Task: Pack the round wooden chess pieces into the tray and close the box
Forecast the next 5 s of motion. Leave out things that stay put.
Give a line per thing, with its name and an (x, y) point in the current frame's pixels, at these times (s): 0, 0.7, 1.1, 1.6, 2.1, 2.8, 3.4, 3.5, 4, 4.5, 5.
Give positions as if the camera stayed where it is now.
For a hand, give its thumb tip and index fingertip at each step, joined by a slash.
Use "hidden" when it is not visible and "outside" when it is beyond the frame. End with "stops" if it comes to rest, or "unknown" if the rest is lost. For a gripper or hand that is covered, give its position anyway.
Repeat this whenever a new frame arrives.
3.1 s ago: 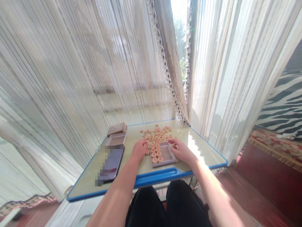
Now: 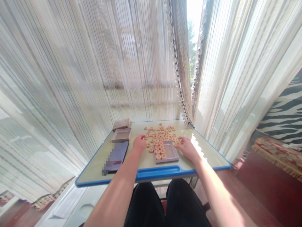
round wooden chess piece with dark character: hidden hidden hidden hidden hidden (167, 133) (172, 141) (172, 142) (169, 144) (171, 143) (172, 142)
right hand: (177, 144)/(178, 139) (176, 144)/(177, 141) (177, 144)/(177, 141) (178, 142)/(176, 140) (170, 140)/(168, 139) (167, 138)/(166, 134) (170, 143)/(167, 143) stops

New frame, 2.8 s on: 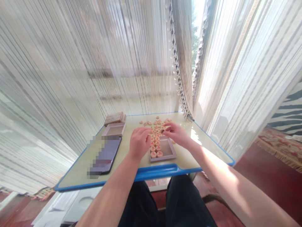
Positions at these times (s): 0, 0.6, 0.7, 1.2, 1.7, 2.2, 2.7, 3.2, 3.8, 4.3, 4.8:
round wooden chess piece with dark character: (164, 129) (169, 137) (169, 137) (165, 140) (168, 138) (169, 138) (166, 140) stops
left hand: (149, 135)/(153, 133) (154, 125)/(159, 126) (153, 125)/(157, 127) (154, 127)/(157, 128) (156, 128)/(157, 131) (156, 128)/(158, 130) (155, 120)/(155, 121) (146, 128)/(149, 129) (152, 131)/(150, 129) stops
right hand: (163, 133)/(162, 129) (167, 139)/(164, 139) (166, 140)/(163, 140) (165, 140)/(166, 140) (166, 141)/(165, 141) (167, 140)/(165, 139) (162, 130)/(160, 130) (153, 131)/(152, 133) (158, 131)/(154, 131) (159, 129)/(155, 130) (159, 128)/(156, 129)

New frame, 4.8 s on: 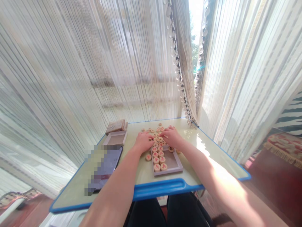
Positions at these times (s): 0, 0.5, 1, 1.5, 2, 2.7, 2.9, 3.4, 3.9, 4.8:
round wooden chess piece with dark character: hidden (154, 135) (158, 134) (170, 149) (170, 148) (171, 150) (170, 149) (172, 150) (172, 152) (172, 153)
left hand: (154, 141)/(154, 140) (156, 138)/(157, 136) (157, 136)/(159, 132) (160, 143)/(168, 143) (161, 150)/(169, 154) (163, 152)/(171, 157) (164, 152)/(171, 157) (164, 151)/(172, 155) (166, 150)/(173, 154) (154, 137)/(159, 136)
right hand: (163, 136)/(159, 137) (164, 134)/(162, 134) (159, 137)/(158, 133) (172, 151)/(171, 147) (172, 159)/(171, 156) (174, 157)/(171, 154) (174, 156)/(171, 153) (174, 155)/(174, 155) (175, 155)/(173, 154) (174, 149)/(173, 147)

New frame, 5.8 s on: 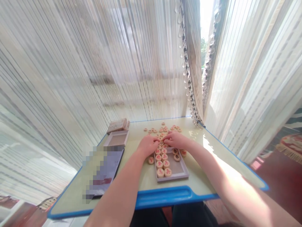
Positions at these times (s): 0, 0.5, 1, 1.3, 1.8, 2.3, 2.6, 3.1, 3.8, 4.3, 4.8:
round wooden chess piece with dark character: hidden hidden (160, 139) (162, 136) (175, 142) (175, 149) (178, 148) (178, 148) (178, 148) (175, 150) (175, 150)
left hand: (157, 142)/(160, 143) (155, 143)/(160, 144) (154, 141)/(159, 144) (160, 137)/(162, 136) (171, 139)/(173, 140) (166, 143)/(173, 144) (168, 147)/(173, 150) (166, 147)/(173, 149) (166, 147)/(174, 149) (152, 134)/(155, 131) (143, 131)/(145, 133)
right hand: (164, 141)/(162, 142) (163, 141)/(161, 143) (163, 141)/(165, 143) (164, 138)/(166, 136) (172, 144)/(172, 140) (175, 152)/(172, 149) (176, 151)/(174, 148) (177, 151)/(173, 145) (177, 151)/(174, 149) (186, 142)/(181, 138) (163, 138)/(158, 136)

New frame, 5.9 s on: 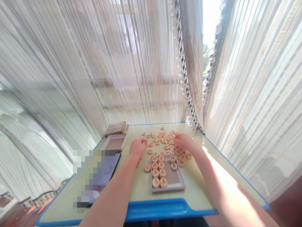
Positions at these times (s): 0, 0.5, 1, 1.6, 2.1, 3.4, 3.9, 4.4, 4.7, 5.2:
round wooden chess piece with dark character: hidden hidden hidden hidden hidden (152, 141) (158, 138) (160, 138) (173, 159) (174, 165)
left hand: (143, 142)/(147, 141) (147, 145)/(152, 144) (146, 144)/(152, 142) (147, 144)/(153, 142) (147, 146)/(153, 143) (152, 143)/(153, 138) (160, 139)/(159, 137) (159, 138)/(159, 138) (160, 145)/(162, 145) (171, 165)/(171, 164)
right hand: (177, 141)/(175, 142) (177, 140)/(174, 141) (175, 140)/(171, 140) (172, 143)/(168, 142) (169, 145)/(167, 145) (165, 145)/(164, 144) (162, 143)/(158, 139) (160, 143)/(160, 138) (173, 159)/(170, 154) (174, 167)/(173, 163)

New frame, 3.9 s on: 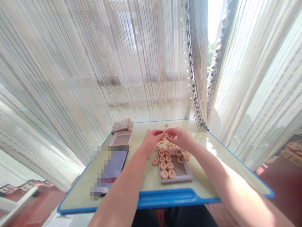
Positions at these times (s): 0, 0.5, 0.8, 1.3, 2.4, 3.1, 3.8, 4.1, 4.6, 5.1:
round wooden chess piece with dark character: (164, 132) (166, 133) (179, 151) (181, 157) stops
left hand: (166, 134)/(165, 132) (165, 133)/(165, 132) (166, 140)/(168, 139) (178, 157)/(178, 157) (181, 161)/(179, 162) (179, 157)/(177, 163) (175, 151)/(179, 155) (174, 149)/(177, 152) (155, 131)/(159, 131) (152, 131)/(155, 132)
right hand: (168, 138)/(164, 134) (167, 137)/(166, 133) (180, 152)/(177, 147) (181, 159)/(179, 155) (184, 159)/(181, 157) (183, 159)/(182, 157) (186, 154)/(181, 152) (187, 154)/(181, 152) (183, 146)/(178, 145) (172, 134)/(168, 130)

